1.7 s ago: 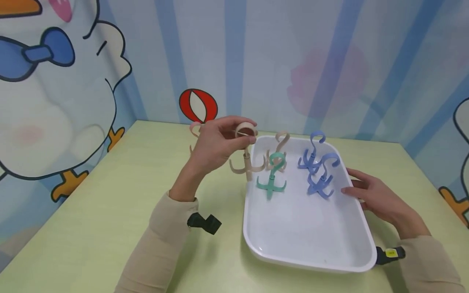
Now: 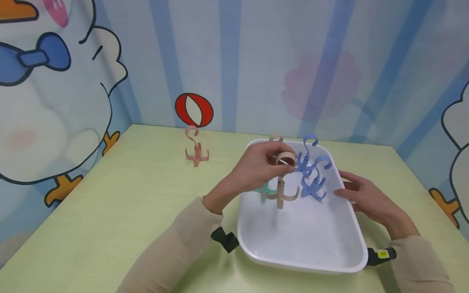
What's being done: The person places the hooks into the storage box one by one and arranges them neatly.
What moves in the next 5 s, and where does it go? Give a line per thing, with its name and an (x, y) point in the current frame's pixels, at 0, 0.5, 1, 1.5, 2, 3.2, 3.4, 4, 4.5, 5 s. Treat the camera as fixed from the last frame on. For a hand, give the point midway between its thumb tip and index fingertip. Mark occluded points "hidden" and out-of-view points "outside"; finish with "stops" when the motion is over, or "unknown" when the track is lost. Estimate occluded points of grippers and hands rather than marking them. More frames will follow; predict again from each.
beige plastic hook: (281, 186) (294, 189) (307, 196) (314, 201) (315, 206) stops
left hand: (290, 164) (304, 169) (318, 175) (326, 182) (325, 188) (317, 171) (307, 160) (253, 137) (212, 125) (200, 123)

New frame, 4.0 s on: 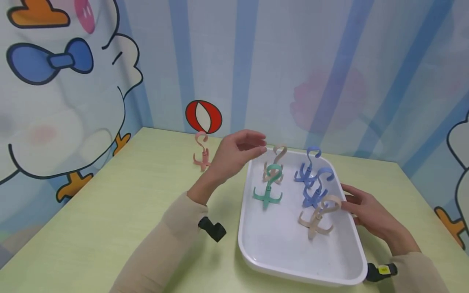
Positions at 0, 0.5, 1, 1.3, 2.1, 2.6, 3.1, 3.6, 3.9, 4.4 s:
left hand: (262, 144) (223, 131) (211, 129) (206, 128) (197, 127) (197, 130) (205, 134) (207, 137) stops

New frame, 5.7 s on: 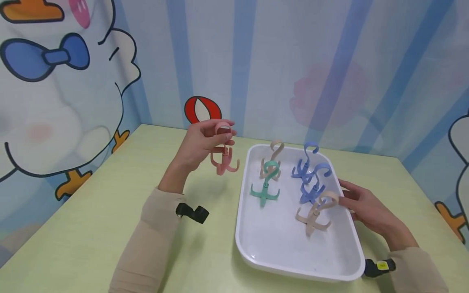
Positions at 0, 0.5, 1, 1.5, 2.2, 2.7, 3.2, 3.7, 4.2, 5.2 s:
pink plastic hook: (225, 153) (238, 160) (244, 166) (250, 172) (255, 177) (261, 185) (264, 194) (263, 205) (264, 212) (263, 214)
left hand: (232, 131) (245, 136) (253, 142) (260, 149) (265, 154) (272, 162) (277, 172) (278, 185) (275, 194) (270, 197)

